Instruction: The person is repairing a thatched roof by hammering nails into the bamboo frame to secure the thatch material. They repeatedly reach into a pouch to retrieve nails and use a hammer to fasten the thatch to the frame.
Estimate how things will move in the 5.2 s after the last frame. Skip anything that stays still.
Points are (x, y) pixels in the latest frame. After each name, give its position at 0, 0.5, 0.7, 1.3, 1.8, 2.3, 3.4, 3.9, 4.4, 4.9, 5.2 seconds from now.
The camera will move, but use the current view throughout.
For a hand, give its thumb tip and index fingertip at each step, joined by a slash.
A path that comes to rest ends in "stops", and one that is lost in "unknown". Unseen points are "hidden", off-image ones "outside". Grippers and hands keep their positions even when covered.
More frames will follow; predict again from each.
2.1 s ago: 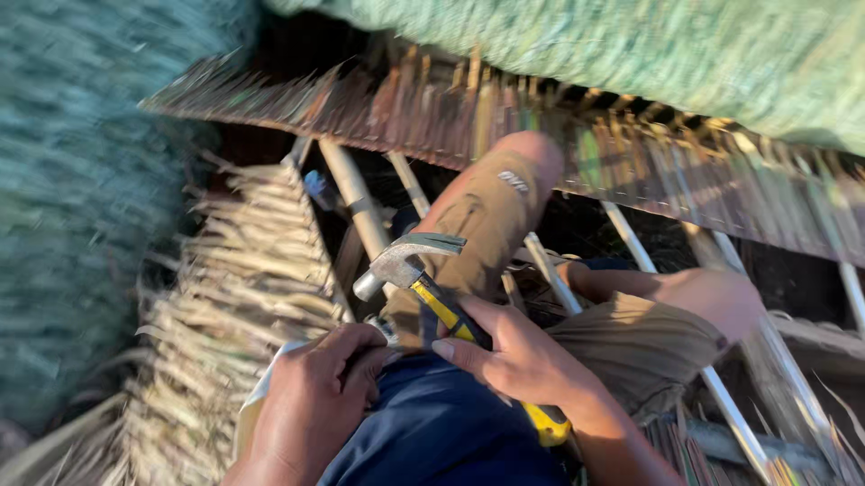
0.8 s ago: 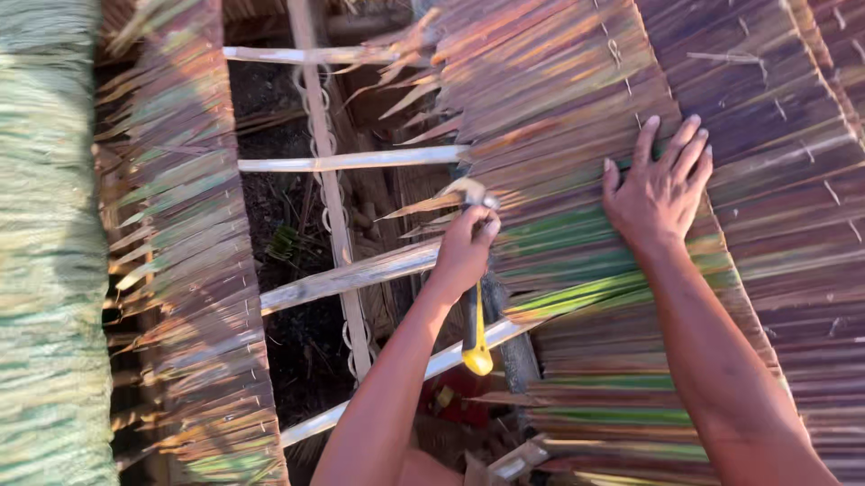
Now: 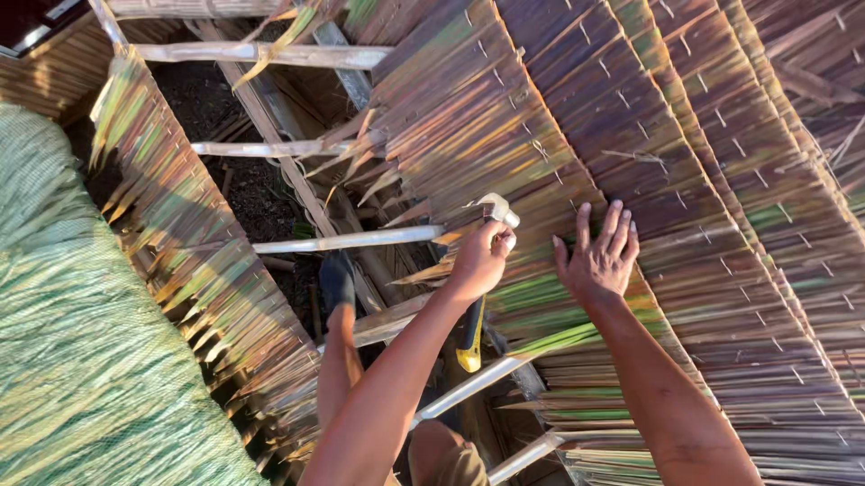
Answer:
yellow and black claw hammer: (480, 277) (437, 209) (450, 179) (401, 177) (280, 154) (61, 185) (254, 282) (252, 286) (229, 251) (261, 226) (247, 208)
green and brown palm thatch panel: (520, 229) (520, 229) (520, 229) (447, 212) (371, 119) (227, 30) (172, 302) (158, 335) (222, 273) (265, 259) (256, 251)
left hand: (510, 240)/(510, 238) (469, 190)/(476, 186) (484, 174)/(487, 173) (439, 182)/(444, 180) (321, 124)/(323, 123) (47, 144)/(51, 150) (205, 283)/(214, 280) (209, 281)/(211, 284) (213, 262)/(220, 266) (243, 243)/(246, 244) (246, 222)/(249, 222)
right hand: (558, 241)/(587, 205) (563, 241)/(591, 212) (566, 241)/(587, 205) (567, 289)/(578, 287) (383, 79)/(367, 49) outside (89, 251)/(65, 279) (91, 309)/(71, 338) (201, 247)/(196, 254) (245, 214)/(253, 224) (233, 209)/(244, 202)

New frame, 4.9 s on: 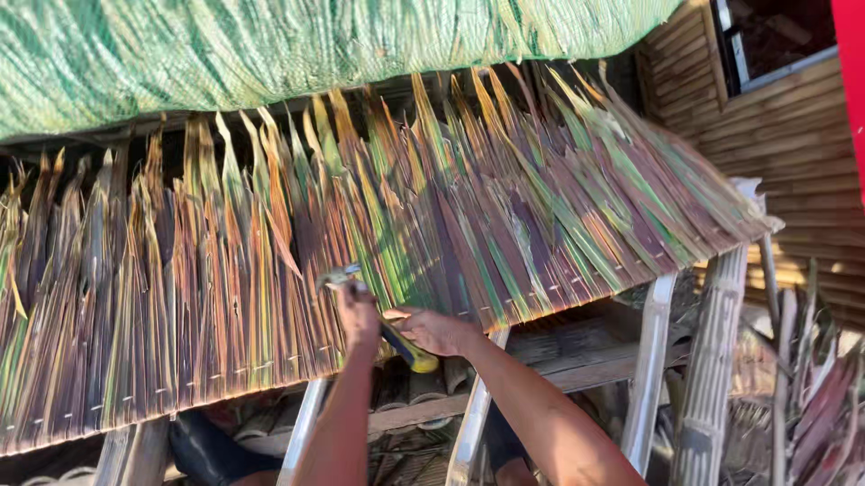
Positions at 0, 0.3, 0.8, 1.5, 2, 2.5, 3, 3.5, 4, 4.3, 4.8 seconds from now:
yellow and black claw hammer: (378, 324) (411, 313) (535, 317) (707, 247) (717, 258) (655, 254) (611, 278) (611, 273) (730, 285) (755, 298) (743, 300)
green and brown palm thatch panel: (351, 257) (358, 257) (362, 239) (372, 235) (366, 206) (312, 236) (350, 246) (365, 229) (405, 222) (418, 217) (418, 217)
small metal nail: hidden hidden hidden hidden hidden hidden hidden hidden (651, 249) (667, 260) (669, 262)
left hand: (364, 287)/(363, 285) (398, 286)/(397, 284) (442, 345)/(442, 327) (448, 325)/(444, 321) (424, 270)/(426, 272) (391, 318)/(385, 310) (427, 322)/(425, 308) (460, 321)/(446, 299) (647, 245)/(645, 241) (664, 261)/(664, 257) (661, 265)/(666, 266)
right hand: (399, 323)/(385, 310) (410, 313)/(415, 330) (517, 304)/(525, 320) (686, 236)/(701, 234) (686, 249)/(701, 250) (623, 249)/(635, 247) (588, 276)/(595, 276) (595, 280)/(597, 278) (720, 301)/(713, 288) (754, 321)/(749, 328) (745, 324)/(740, 330)

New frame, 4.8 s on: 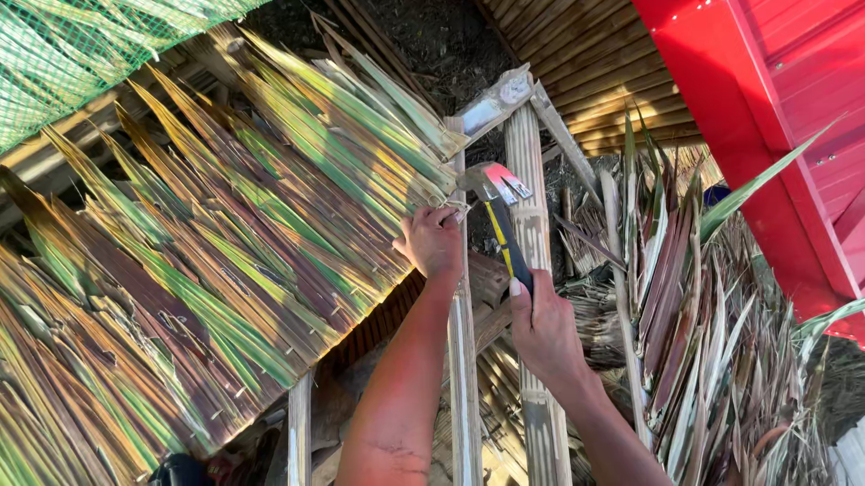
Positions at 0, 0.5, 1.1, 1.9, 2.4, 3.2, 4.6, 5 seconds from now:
yellow and black claw hammer: (510, 246) (497, 234) (494, 232) (510, 197) (565, 178) (496, 244) outside outside
left hand: (449, 217)/(455, 215) (450, 209)/(451, 206) (412, 239)/(416, 232) (420, 224)/(417, 223) (424, 226)/(418, 224) (418, 242)/(423, 238) outside unknown
right hand: (514, 280)/(523, 279) (509, 267)/(522, 275) (508, 257)/(517, 267) (527, 245)/(540, 264) (535, 224)/(534, 226) (515, 272)/(529, 277) unknown

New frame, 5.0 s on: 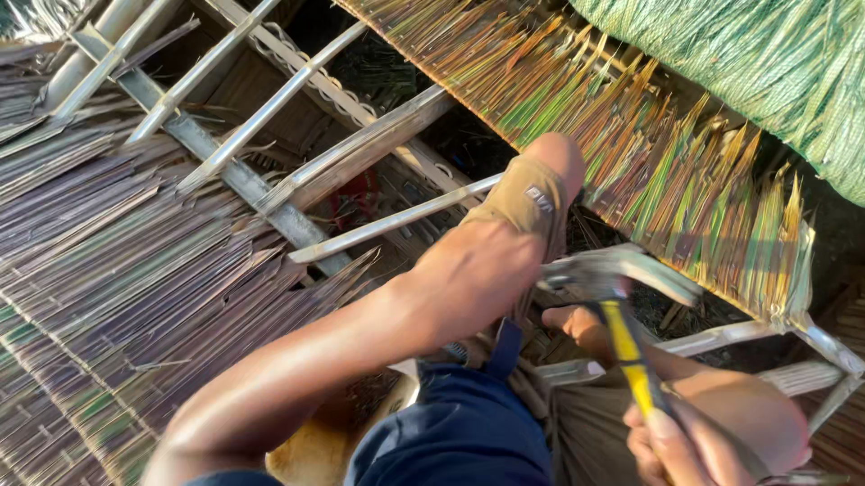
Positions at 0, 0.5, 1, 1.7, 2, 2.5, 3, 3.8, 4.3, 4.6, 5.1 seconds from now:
yellow and black claw hammer: (635, 364) (851, 340) (792, 348) (854, 369) (742, 341) (774, 355) (790, 355) (801, 346) (811, 335) outside (800, 344)
small metal nail: hidden (763, 264) hidden hidden hidden (756, 316) (755, 328) (756, 323) hidden hidden hidden
left hand: (506, 282)/(506, 281) (766, 267)/(758, 261) (701, 298)/(700, 297) (700, 303)/(701, 301) (699, 299)/(698, 299) (754, 313)/(761, 311) (751, 325)/(753, 325) (747, 327)/(755, 322) (733, 318)/(750, 318) stops
right hand: (654, 402)/(646, 390) (840, 353)/(811, 355) (783, 350)/(765, 359) (830, 363)/(806, 371) (737, 354)/(735, 364) (766, 361)/(756, 373) (783, 361)/(765, 372) (795, 356)/(777, 369) (810, 343)/(811, 360) (858, 350)/(842, 361) (801, 356)/(789, 364)

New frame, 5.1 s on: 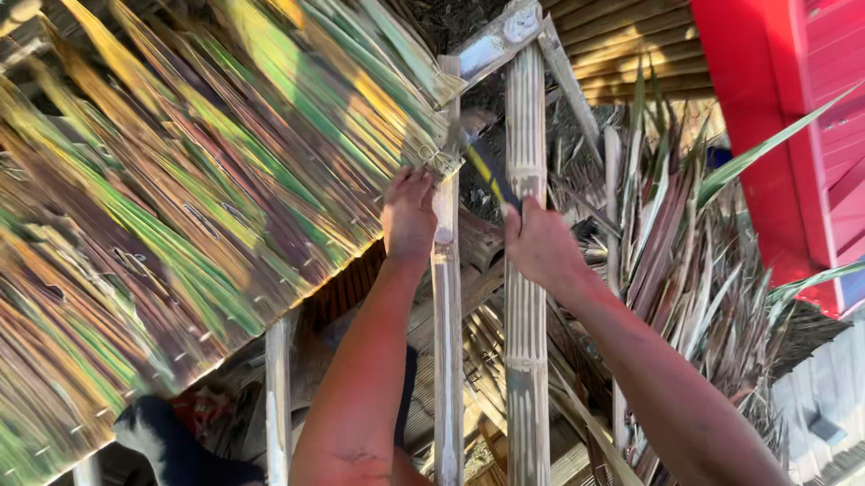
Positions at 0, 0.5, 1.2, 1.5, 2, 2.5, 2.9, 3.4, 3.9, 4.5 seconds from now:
yellow and black claw hammer: (492, 181) (537, 116) (511, 205) (499, 228) outside outside outside outside (525, 268) (497, 180)
small metal nail: hidden hidden hidden hidden hidden hidden hidden hidden (439, 250) (442, 158)
left hand: (429, 189)/(431, 173) (429, 185)/(428, 165) (400, 211)/(416, 171) (404, 231)/(415, 213) outside outside outside outside (429, 243)/(440, 243) (430, 158)/(437, 151)
right hand: (512, 202)/(518, 209) (541, 165)/(541, 175) (515, 228)/(521, 243) (506, 263)/(511, 278) outside outside outside outside (530, 315)/(524, 329) (507, 210)/(519, 219)

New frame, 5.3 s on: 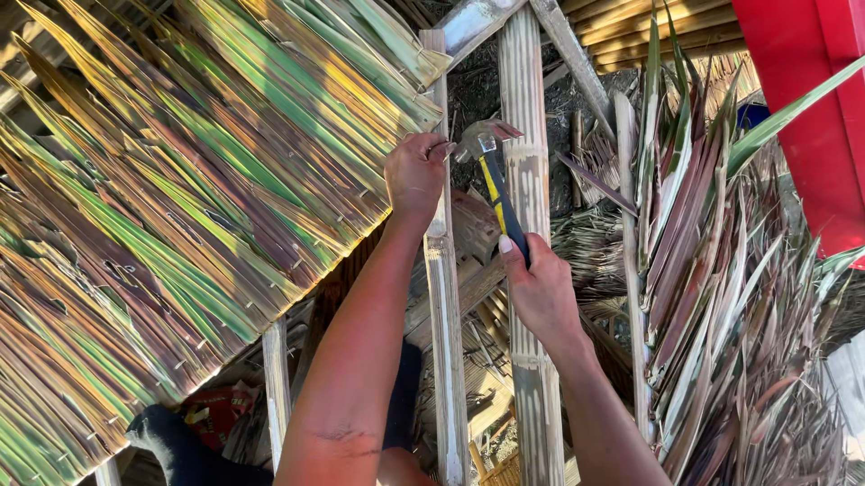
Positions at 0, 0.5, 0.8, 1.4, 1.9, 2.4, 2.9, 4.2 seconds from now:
yellow and black claw hammer: (503, 209) (494, 199) (516, 191) (484, 195) (489, 182) (504, 176) (647, 153) (493, 202)
left hand: (445, 145)/(441, 140) (443, 155)/(444, 146) (441, 149)/(441, 139) (440, 148)/(442, 140) (389, 175)/(406, 167) (400, 147)/(396, 128) (398, 147)/(399, 143) (421, 146)/(415, 141)
right hand: (505, 239)/(516, 255) (492, 236)/(501, 250) (511, 235)/(519, 246) (498, 233)/(508, 239) (495, 221)/(510, 233) (513, 229)/(521, 248) (579, 217)/(562, 216) (500, 242)/(514, 256)

